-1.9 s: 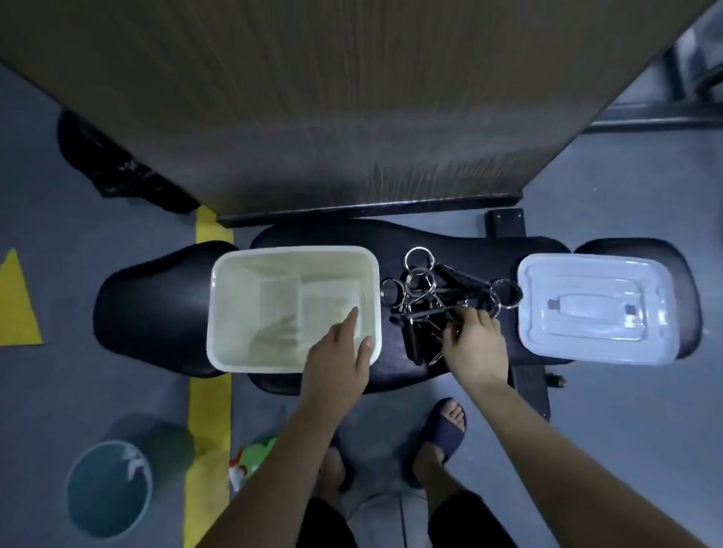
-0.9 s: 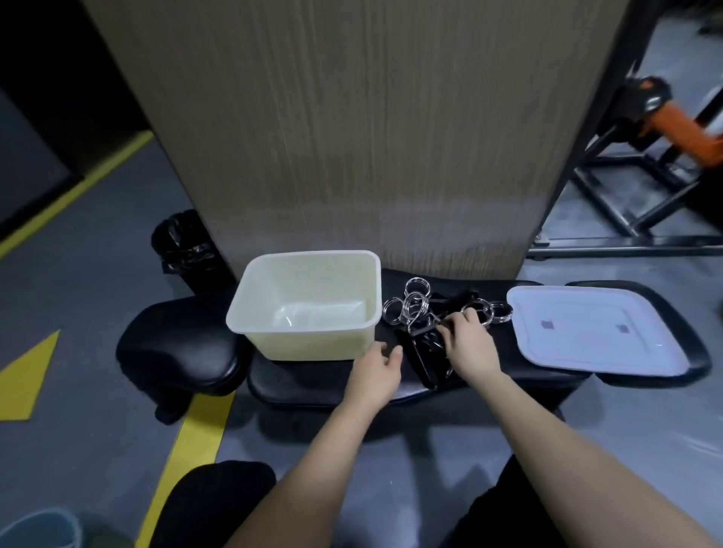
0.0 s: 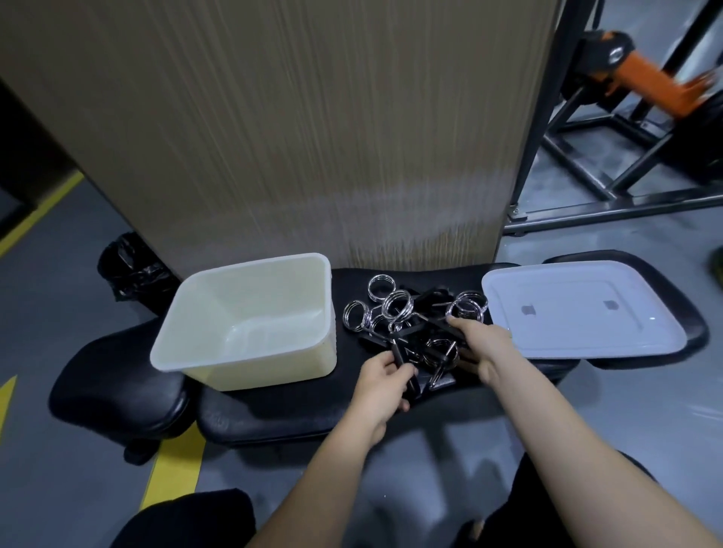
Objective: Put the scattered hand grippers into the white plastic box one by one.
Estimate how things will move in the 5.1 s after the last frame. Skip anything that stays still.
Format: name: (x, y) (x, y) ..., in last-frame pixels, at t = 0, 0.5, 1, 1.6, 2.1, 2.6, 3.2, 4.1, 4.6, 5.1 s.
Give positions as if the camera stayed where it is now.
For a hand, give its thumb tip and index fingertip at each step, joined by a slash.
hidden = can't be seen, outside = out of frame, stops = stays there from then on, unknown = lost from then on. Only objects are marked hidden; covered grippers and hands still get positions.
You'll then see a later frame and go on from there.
black-handled spring gripper: (404, 337) (416, 330) (294, 268) (281, 309) (291, 335) (284, 331) (269, 322) stops
black-handled spring gripper: (451, 322) (462, 312) (462, 300) (408, 306) (394, 305) (353, 299) (268, 264) (268, 330) stops
black-handled spring gripper: hidden hidden hidden hidden hidden hidden hidden (400, 328) (395, 298) (354, 282)
black-handled spring gripper: hidden hidden hidden (448, 309) (448, 309) (448, 309) (448, 309) (438, 301) (460, 290) (457, 312)
left hand: (412, 371)/(413, 361) (415, 377)/(423, 363) (265, 305)/(282, 303) (253, 319)/(263, 306) (267, 341)/(267, 339) (319, 298)/(311, 278) (200, 280)/(222, 262) (273, 300)/(281, 291) (349, 302)/(348, 323) (342, 305)/(342, 324)
right hand: (442, 318)/(461, 327) (493, 308)/(482, 305) (479, 294)/(469, 295) (424, 294)/(419, 294) (414, 295)/(406, 299) (388, 294)/(378, 301) (362, 279)/(353, 276) (426, 303)/(433, 296) (453, 275)/(459, 281) (388, 298)/(399, 292)

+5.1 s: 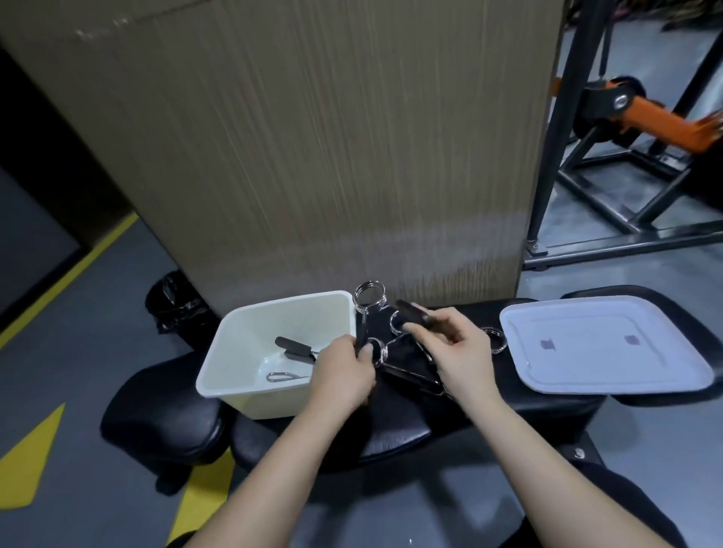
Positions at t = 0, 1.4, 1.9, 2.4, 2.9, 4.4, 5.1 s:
black-handled spring gripper: (376, 316) (312, 353) (312, 353) (312, 353) (312, 353) hidden hidden
black-handled spring gripper: (470, 345) (456, 307) (366, 310) (260, 302) (299, 343) (302, 350) hidden
black-handled spring gripper: (429, 375) (429, 375) (429, 375) (429, 375) (408, 370) (401, 340) (356, 343)
left hand: (366, 338)/(366, 355) (282, 329)/(292, 320) (337, 333)/(351, 288) (222, 327)/(220, 326) (260, 355)/(267, 346) (361, 379)/(351, 330) (313, 354)/(331, 342)
right hand: (407, 331)/(416, 326) (428, 335)/(424, 324) (371, 372)/(358, 364) (398, 372)/(410, 338) (410, 385)/(425, 360) (422, 335)/(414, 324) (372, 336)/(366, 320)

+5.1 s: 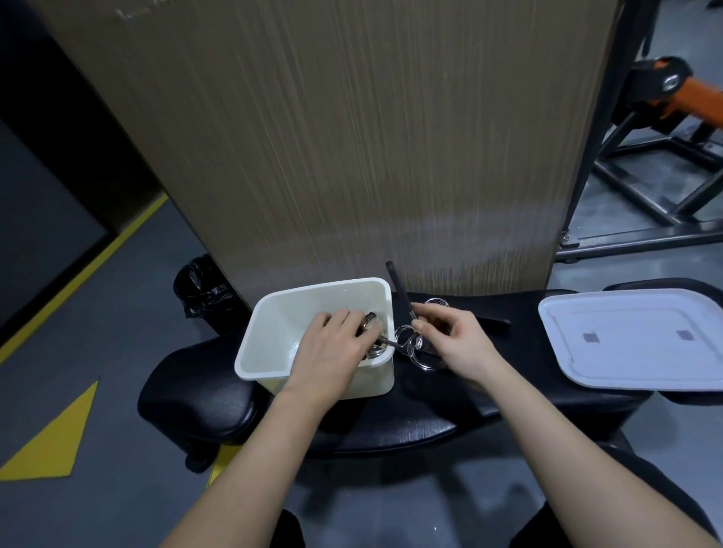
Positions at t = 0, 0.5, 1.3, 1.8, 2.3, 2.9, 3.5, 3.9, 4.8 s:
white plastic box: (317, 338) (317, 338) (317, 338) (317, 338) (317, 348) (330, 357) stops
black-handled spring gripper: (404, 329) (334, 309) (338, 330) (347, 334) (338, 343) (354, 349) (347, 351) (347, 351) hidden
black-handled spring gripper: (428, 342) (428, 342) (429, 342) (425, 318) (440, 311) (411, 304) (399, 326) (386, 318) (348, 350)
left hand: (354, 340)/(372, 329) (311, 334)/(309, 333) (355, 334)/(343, 368) (360, 347)/(352, 342) (374, 379)/(349, 383) (394, 391)/(372, 367) (289, 349)/(280, 335) (278, 356)/(241, 341) (270, 346)/(246, 340)
right hand: (415, 323)/(409, 307) (435, 331)/(438, 326) (436, 360)/(441, 366) (437, 330)/(433, 344) (457, 329)/(454, 343) (426, 329)/(420, 335) (406, 350)/(407, 362) (382, 346)/(390, 353) (460, 348)/(472, 330)

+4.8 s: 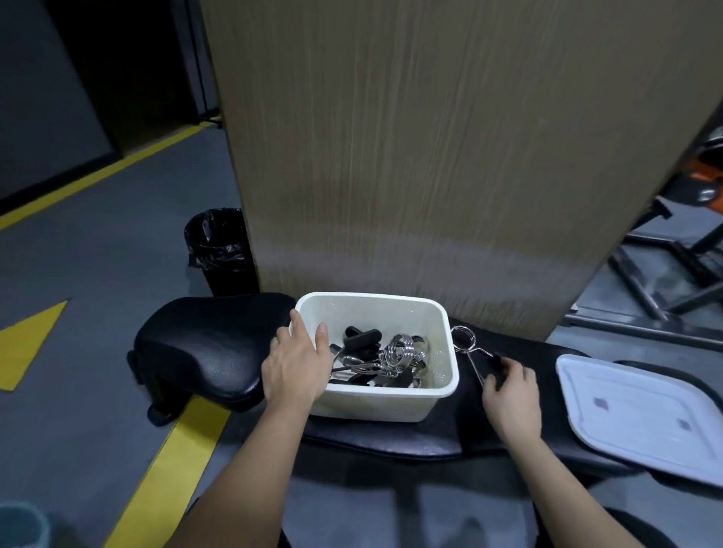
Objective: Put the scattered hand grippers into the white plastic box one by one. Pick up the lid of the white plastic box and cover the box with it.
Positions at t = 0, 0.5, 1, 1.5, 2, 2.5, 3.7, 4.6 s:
pale plastic box lid: (646, 417) (646, 417) (646, 417) (646, 417) (646, 417) (605, 419) (373, 325) (409, 317)
black-handled spring gripper: (479, 355) (483, 349) (399, 299) (360, 352) (358, 356) (358, 356) hidden hidden
left hand: (319, 325)/(289, 311) (322, 323)/(292, 310) (318, 325)/(294, 311) (319, 325)/(294, 312) (465, 393)/(439, 388) (453, 400)/(439, 398) (301, 342)/(279, 343) (358, 289)/(340, 280)
right hand: (491, 380)/(504, 366) (503, 364)/(493, 373) (447, 318)/(444, 318) (392, 357)/(388, 354) (558, 414)/(584, 395) (521, 429)/(532, 409) (451, 358)/(444, 357) (464, 305)/(485, 298)

